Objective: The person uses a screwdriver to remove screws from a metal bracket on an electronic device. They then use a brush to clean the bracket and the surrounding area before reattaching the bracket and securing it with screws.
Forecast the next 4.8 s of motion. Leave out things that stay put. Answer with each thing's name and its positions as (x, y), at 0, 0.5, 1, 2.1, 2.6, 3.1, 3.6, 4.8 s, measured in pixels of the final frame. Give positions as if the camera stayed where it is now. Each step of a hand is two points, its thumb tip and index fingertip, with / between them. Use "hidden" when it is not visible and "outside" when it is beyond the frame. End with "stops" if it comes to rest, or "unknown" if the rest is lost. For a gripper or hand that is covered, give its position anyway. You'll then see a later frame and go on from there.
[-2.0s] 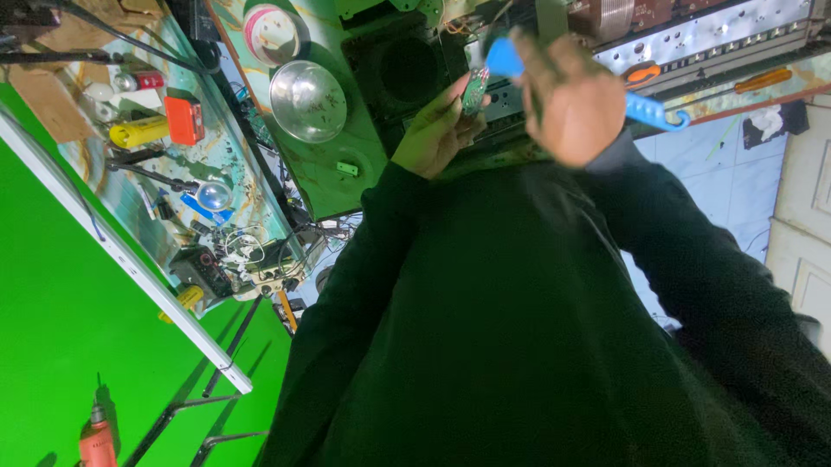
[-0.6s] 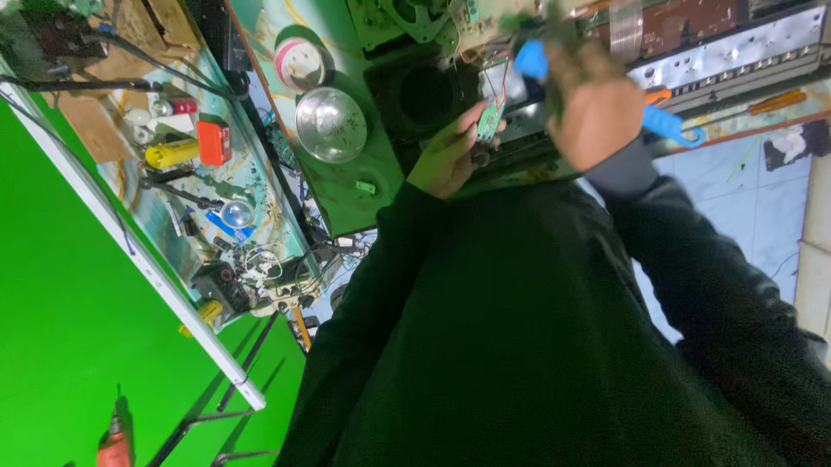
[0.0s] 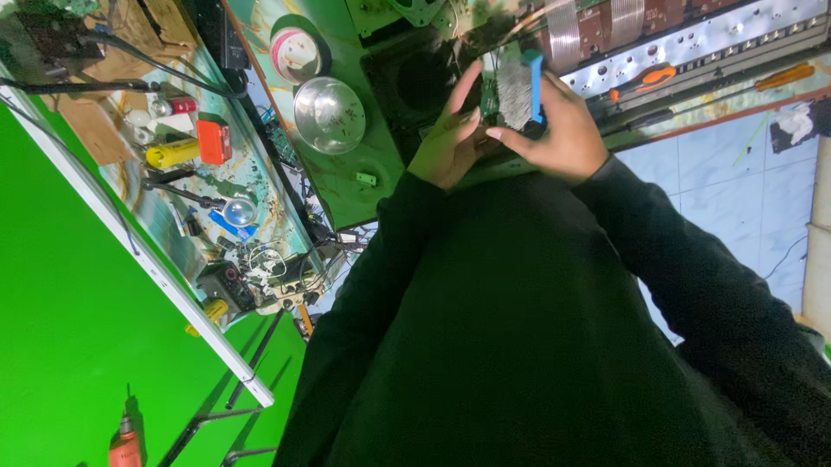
blue cleaning brush: (535, 93) (576, 47) (570, 44) (556, 94) (559, 90) (550, 89) (581, 51) (561, 44)
small circuit board with metal bracket: (490, 96) (514, 76) (513, 68) (513, 71) (517, 70) (520, 72) (508, 75) (514, 81)
left hand: (477, 116)/(478, 69) (470, 83)/(497, 82) (515, 119)/(491, 73) (517, 98)/(506, 67) (498, 94)/(505, 65) (495, 96)/(503, 71) (489, 96)/(493, 76) (492, 103)/(498, 81)
right hand: (496, 133)/(512, 81) (534, 57)/(536, 49) (533, 50)/(529, 52) (546, 113)/(558, 77) (552, 108)/(566, 74) (551, 101)/(566, 82) (568, 76)/(589, 67) (556, 63)/(576, 48)

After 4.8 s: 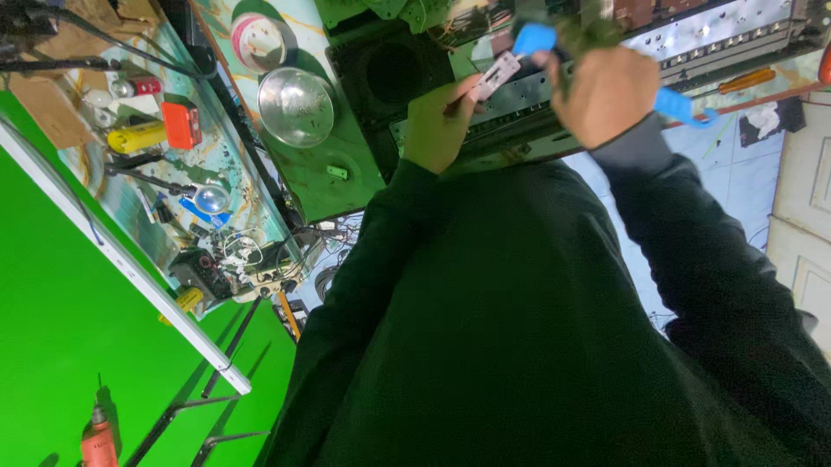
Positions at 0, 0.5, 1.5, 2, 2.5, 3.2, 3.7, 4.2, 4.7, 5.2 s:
blue cleaning brush: (543, 39) (520, 81) (511, 93) (502, 94) (512, 103) (540, 64) (509, 80) (526, 64) (543, 52) (512, 83)
small circuit board with metal bracket: (496, 75) (479, 92) (482, 59) (480, 58) (474, 58) (481, 75) (471, 93) (475, 88) (472, 83) (463, 80)
left hand: (474, 98)/(479, 75) (478, 96)/(483, 75) (468, 93)/(471, 69) (454, 91)/(467, 75) (458, 84)/(463, 67) (466, 101)/(470, 77) (488, 102)/(482, 77) (482, 104)/(475, 77) (477, 101)/(467, 79) (473, 96)/(465, 71)
right hand: (538, 59)/(558, 43) (521, 84)/(535, 54) (510, 108)/(516, 78) (501, 114)/(510, 82) (511, 121)/(521, 90) (542, 91)/(549, 60) (510, 91)/(516, 63) (545, 78)/(554, 61) (546, 70)/(550, 45) (518, 87)/(526, 61)

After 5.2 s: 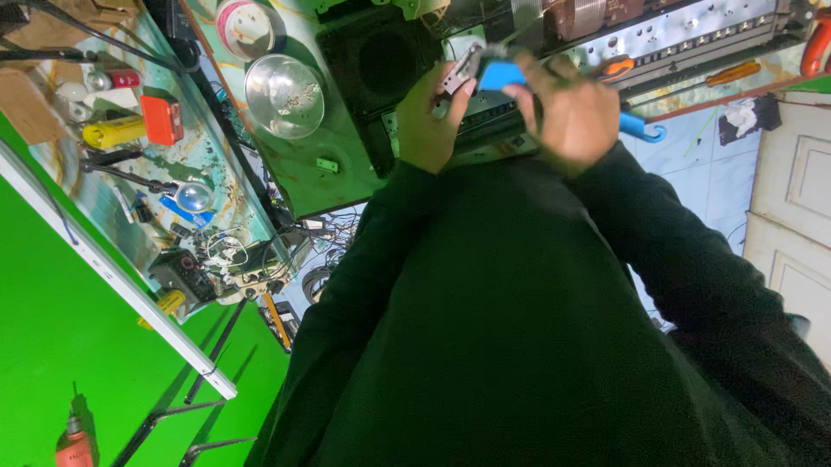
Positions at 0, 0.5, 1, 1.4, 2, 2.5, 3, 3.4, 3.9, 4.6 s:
blue cleaning brush: (510, 75) (542, 53) (523, 92) (530, 68) (507, 86) (501, 92) (544, 78) (554, 93) (514, 148) (665, 211)
small circuit board with metal bracket: (461, 71) (467, 76) (466, 88) (469, 77) (455, 87) (451, 92) (471, 72) hidden hidden hidden
left hand: (470, 88)/(463, 62) (471, 92)/(463, 68) (473, 99)/(466, 72) (474, 95)/(470, 68) (476, 96)/(469, 58) (477, 93)/(471, 50) (454, 94)/(441, 54) (441, 110)/(444, 113) (491, 155)/(488, 130) (616, 216)/(603, 185)
right hand: (517, 79)/(525, 53) (544, 70)/(547, 40) (529, 94)/(530, 64) (531, 77)/(539, 49) (513, 97)/(520, 68) (518, 98)/(521, 69) (540, 97)/(554, 59) (552, 101)/(547, 91) (535, 168)/(520, 148) (723, 231)/(719, 199)

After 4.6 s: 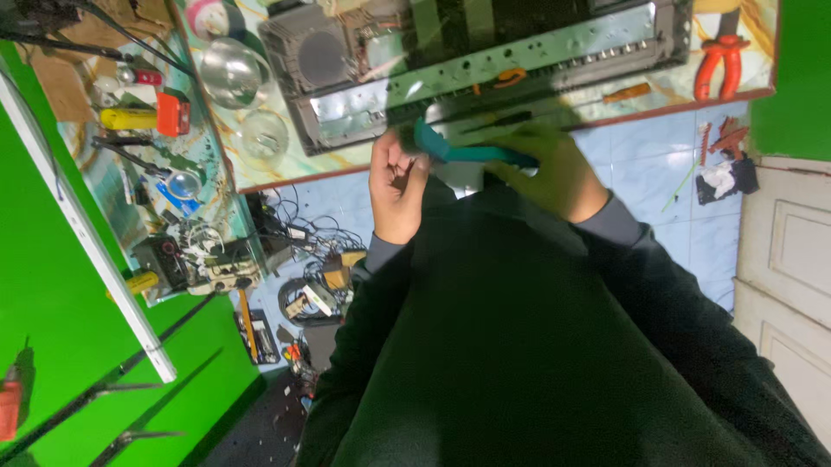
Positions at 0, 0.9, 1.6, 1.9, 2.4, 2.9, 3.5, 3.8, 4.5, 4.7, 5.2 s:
blue cleaning brush: (454, 152) (457, 185) (297, 245) (305, 246) (484, 227) (817, 179) outside outside outside (758, 6) (418, 71)
left hand: (425, 161)/(407, 129) (436, 199)/(407, 189) (284, 253)/(265, 241) (279, 247)/(271, 239) (429, 203)/(416, 184) (718, 125)/(712, 109) outside outside outside (691, 57)/(650, 34) (341, 89)/(327, 87)
right hand: (495, 168)/(488, 137) (530, 176)/(535, 155) (358, 241)/(348, 223) (370, 252)/(351, 233) (541, 279)/(531, 254) (783, 253)/(793, 229) outside outside outside (720, 46)/outside (435, 98)/(432, 67)

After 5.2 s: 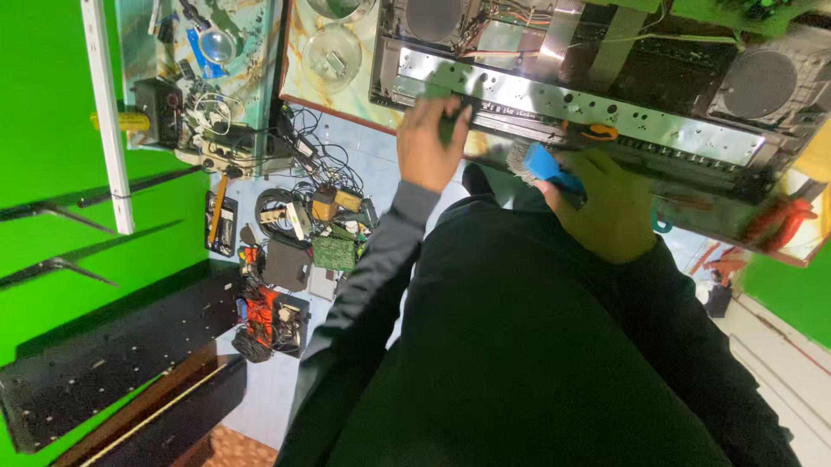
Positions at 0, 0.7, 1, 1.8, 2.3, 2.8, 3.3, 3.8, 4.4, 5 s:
blue cleaning brush: (552, 173) (539, 155) (536, 153) (569, 136) (701, 212) outside outside outside stops
left hand: (465, 114)/(454, 104) (448, 13)/(431, 10) outside (541, 125)/(537, 70) (801, 211)/outside outside outside outside outside (530, 291)/(525, 284)
right hand: (543, 188)/(560, 162) (520, 152)/(534, 127) (517, 150)/(534, 127) (564, 136)/(581, 109) (748, 255)/(780, 231) outside outside outside outside (680, 313)/(668, 308)

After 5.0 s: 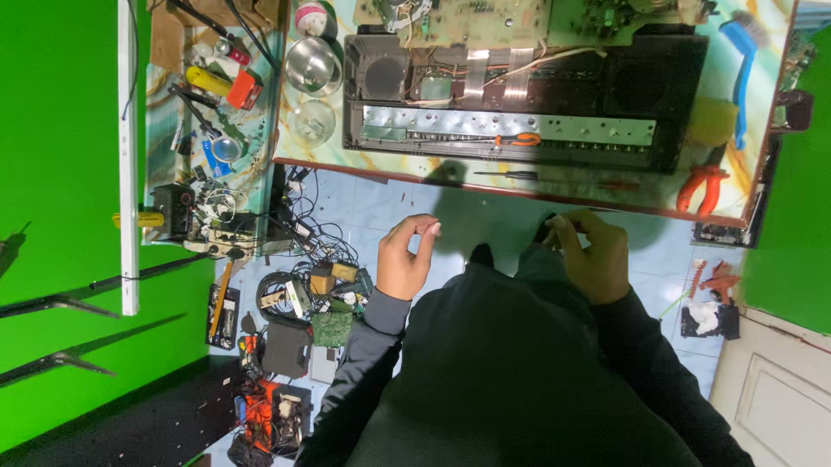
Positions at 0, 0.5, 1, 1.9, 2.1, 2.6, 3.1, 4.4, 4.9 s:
orange and black screwdriver: (510, 139) (510, 139) (510, 139) (510, 139) (510, 139) (524, 161) (600, 152) (467, 172) (453, 166)
left hand: (433, 229)/(431, 227) (424, 227)/(429, 205) (470, 195)/(463, 202) (499, 174)/(497, 159) (487, 161)/(488, 136) (471, 157)/(475, 140) (491, 157)/(492, 147) (376, 95)/(381, 71) (379, 104)/(385, 78)
right hand: (558, 220)/(552, 222) (541, 214)/(541, 201) (559, 188)/(557, 185) (538, 166)/(541, 150) (527, 154)/(526, 135) (554, 153)/(551, 144) (572, 133)/(565, 141) (400, 89)/(403, 83) (398, 77)/(401, 75)

